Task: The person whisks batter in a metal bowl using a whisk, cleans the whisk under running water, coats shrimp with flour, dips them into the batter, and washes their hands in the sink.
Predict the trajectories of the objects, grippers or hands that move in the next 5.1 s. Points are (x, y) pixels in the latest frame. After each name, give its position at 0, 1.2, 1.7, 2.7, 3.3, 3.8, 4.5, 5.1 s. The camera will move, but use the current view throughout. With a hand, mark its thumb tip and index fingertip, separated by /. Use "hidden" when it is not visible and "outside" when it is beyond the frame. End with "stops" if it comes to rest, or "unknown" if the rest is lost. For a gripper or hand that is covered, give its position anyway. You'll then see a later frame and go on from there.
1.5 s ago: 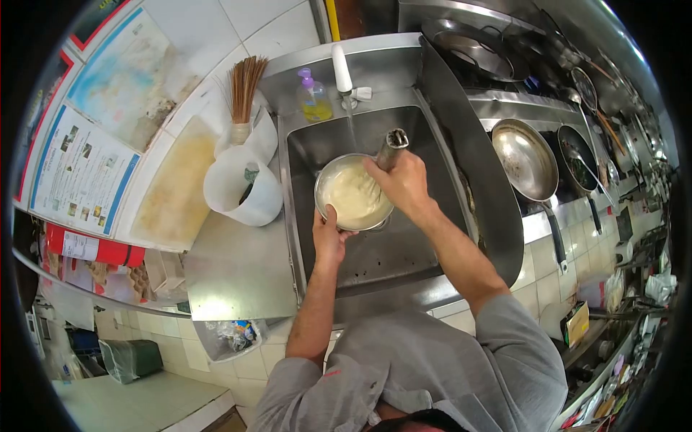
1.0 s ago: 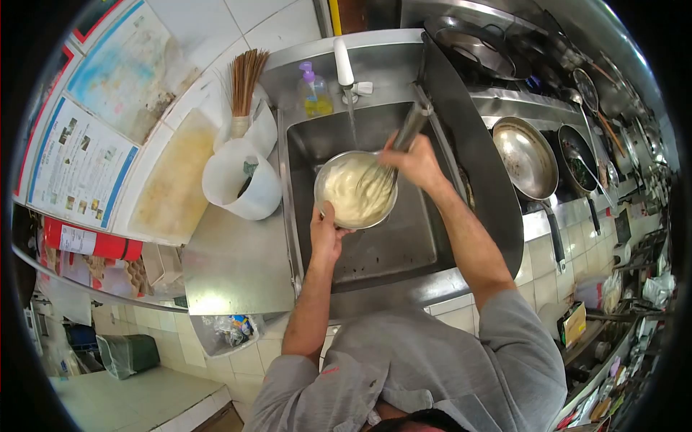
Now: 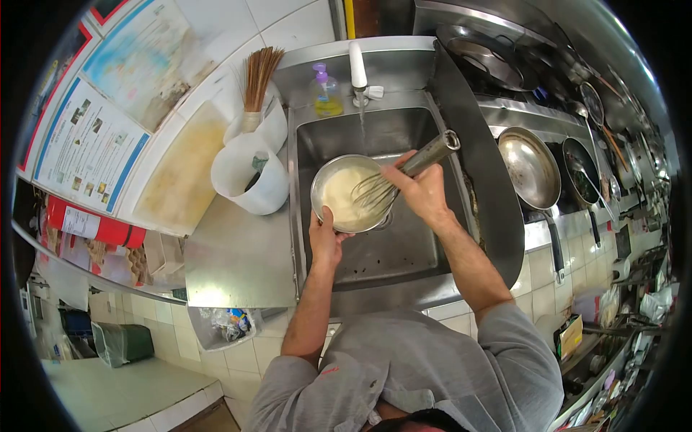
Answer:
small metal bowl of batter: (351, 194) (248, 254) stops
metal whisk: (400, 173) (381, 159) (380, 172) (395, 168) (388, 160) (387, 152) (395, 167) (391, 150)
left hand: (325, 206)/(329, 200) (243, 277)/(241, 273) (351, 158)/(363, 161) (361, 121)/(365, 123) (359, 114)/(359, 116) (374, 133)/(372, 132) (369, 119)/(371, 118) (375, 117)/(370, 119)
right hand: (384, 175)/(394, 176) (371, 163)/(378, 152) (391, 179)/(384, 174) (397, 188)/(400, 170) (390, 191)/(395, 165) (387, 181)/(395, 157) (399, 197)/(405, 174) (391, 176)/(396, 150)

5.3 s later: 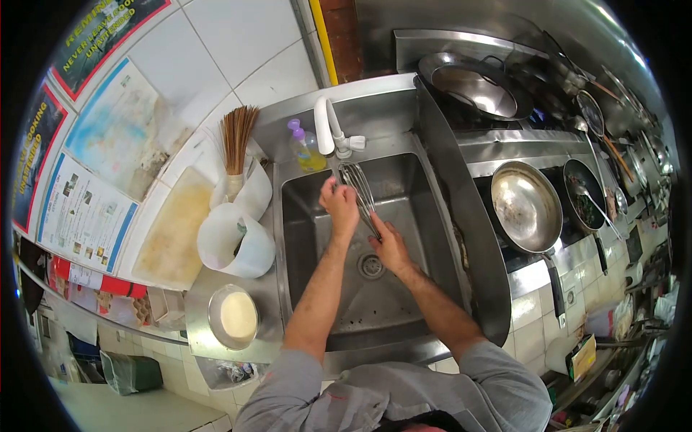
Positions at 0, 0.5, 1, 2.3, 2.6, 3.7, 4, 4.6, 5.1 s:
metal whisk: (367, 213) (368, 209) (373, 209) (364, 221) (369, 216) (365, 218) (363, 220) (374, 225) (371, 224)
left hand: (352, 187)/(350, 187) (343, 186)/(338, 185) (352, 192)/(350, 195) (332, 177)/(334, 175) (325, 172)/(329, 170) (336, 168)/(334, 167) (345, 173)/(339, 161) (340, 178)/(345, 173) (347, 184)/(348, 184)
right hand: (373, 238)/(374, 212) (375, 239)/(371, 214) (382, 237)/(371, 212) (370, 251)/(367, 224) (375, 245)/(375, 217) stops

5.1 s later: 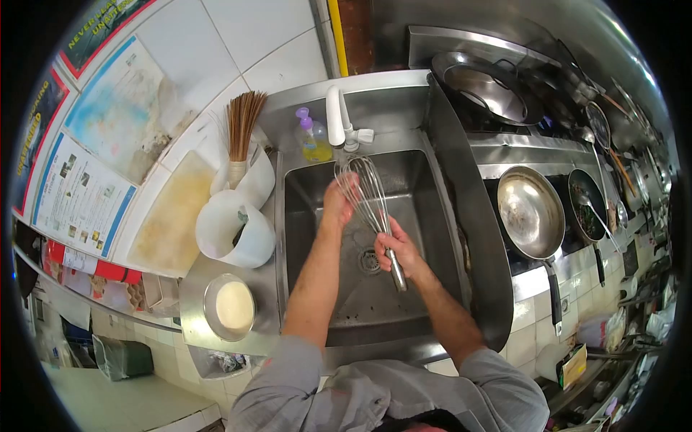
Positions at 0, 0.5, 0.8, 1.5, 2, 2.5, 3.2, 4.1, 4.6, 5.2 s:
metal whisk: (377, 219) (373, 217) (369, 216) (371, 214) (371, 217) (360, 226) (371, 221) (365, 225) (372, 224) (373, 224)
left hand: (353, 177)/(355, 177) (366, 195)/(369, 197) (349, 163)/(353, 164) (359, 191)/(365, 192) (328, 168)/(346, 163) (345, 194)/(348, 187) (352, 168)/(351, 163) (343, 171)/(341, 164) (343, 169)/(346, 168) (346, 176)/(347, 172)
right hand: (381, 235)/(379, 214) (377, 231)/(373, 210) (373, 232)/(368, 211) (375, 223)/(370, 213) (380, 219)/(371, 222) (353, 171)/(350, 167) (383, 217)/(369, 225) (377, 219)/(362, 228) (380, 220)/(371, 231) (377, 222)/(375, 231)

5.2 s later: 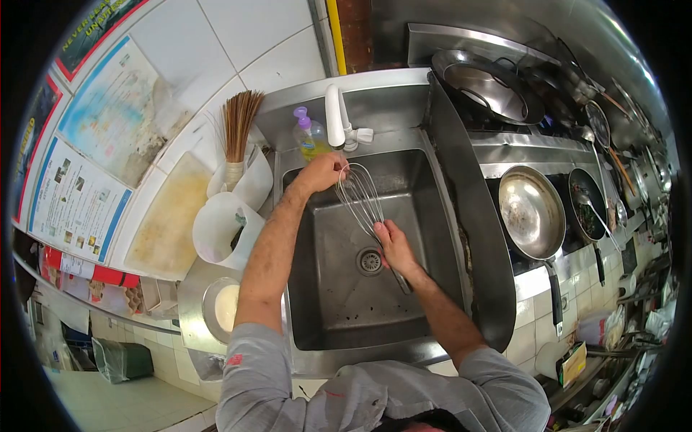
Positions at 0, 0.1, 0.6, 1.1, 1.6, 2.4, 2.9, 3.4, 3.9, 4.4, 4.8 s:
metal whisk: (374, 226) (374, 224) (374, 227) (380, 219) (353, 227) (327, 266) (345, 279) (606, 324) (613, 345) (636, 307) (650, 252)
left hand: (346, 177)/(347, 172) (345, 175)/(346, 170) (347, 177)/(343, 172) (350, 170)/(350, 157) (355, 216)/(351, 206) (332, 270)/(331, 257) (362, 271)/(357, 253) (583, 366)/(590, 337) (640, 312)/(639, 301) (659, 231)/(656, 226) (649, 167)/(641, 158)
right hand: (378, 224)/(376, 233) (376, 222)/(375, 232) (376, 227)/(378, 228) (384, 216)/(379, 217) (326, 180)/(332, 164) (357, 124)/(360, 128) (371, 342)/(379, 322) (565, 361)/(568, 361) (595, 361)/(596, 363) (625, 320)/(625, 322) (645, 275)/(645, 273)

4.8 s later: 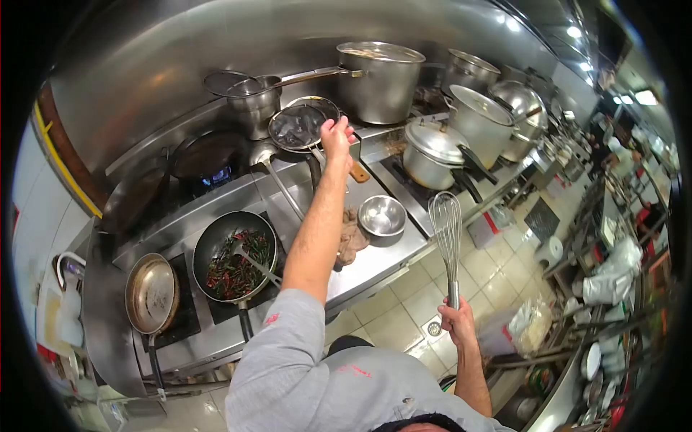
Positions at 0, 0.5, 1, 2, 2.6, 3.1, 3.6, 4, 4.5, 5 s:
metal whisk: (450, 256) (420, 167) (352, 101) hidden hidden hidden hidden hidden hidden hidden
left hand: (344, 117)/(333, 118) (318, 63)/(305, 87) (308, 68)/(305, 70) (277, 98)/(287, 102) (296, 375)/(272, 354) outside outside outside outside outside
right hand: (440, 308)/(447, 301) (428, 210)/(431, 205) (364, 129)/(367, 127) (394, 94)/(381, 91) (321, 308)/(305, 308) outside unknown

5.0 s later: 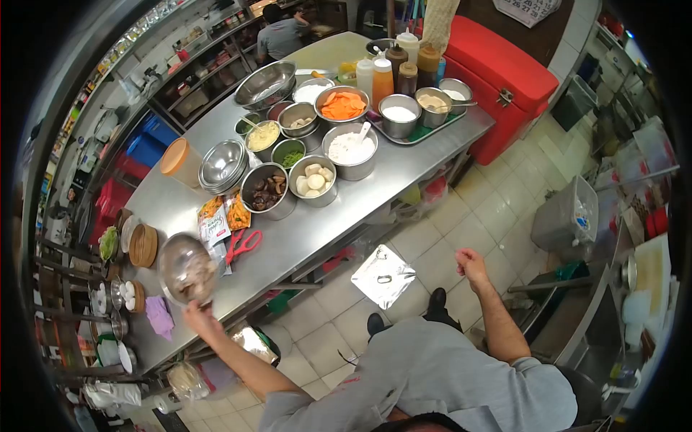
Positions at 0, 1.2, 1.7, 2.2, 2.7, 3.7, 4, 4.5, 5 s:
steel bowl of shrimp: (187, 270) (414, 146) (414, 143) (413, 146) (412, 148) stops
brown seasoning shaker: (408, 78) (405, 75) (414, 72) (430, 134) (434, 138) (412, 51) (419, 55) (409, 63) (406, 76)
steel bowl of carrot slices: (343, 106) (343, 106) (343, 106) (343, 106) (343, 106) (340, 109) (338, 96) (295, 105) (304, 102)
left hand: (196, 300)/(191, 296) (402, 175)/(395, 180) (406, 175)/(402, 181) (408, 177)/(405, 184) (405, 176)/(403, 183) (324, 122)/(319, 132) (321, 108)/(324, 116) (287, 124)/(293, 129) (398, 167)/(395, 180)
right hand: (456, 255)/(456, 254) (396, 84)/(406, 69) (423, 76)/(411, 58) (441, 131)/(429, 124) (445, 134)/(432, 126) (405, 57)/(411, 37) (413, 60)/(415, 39) (403, 65)/(409, 47) (412, 168)/(399, 156)

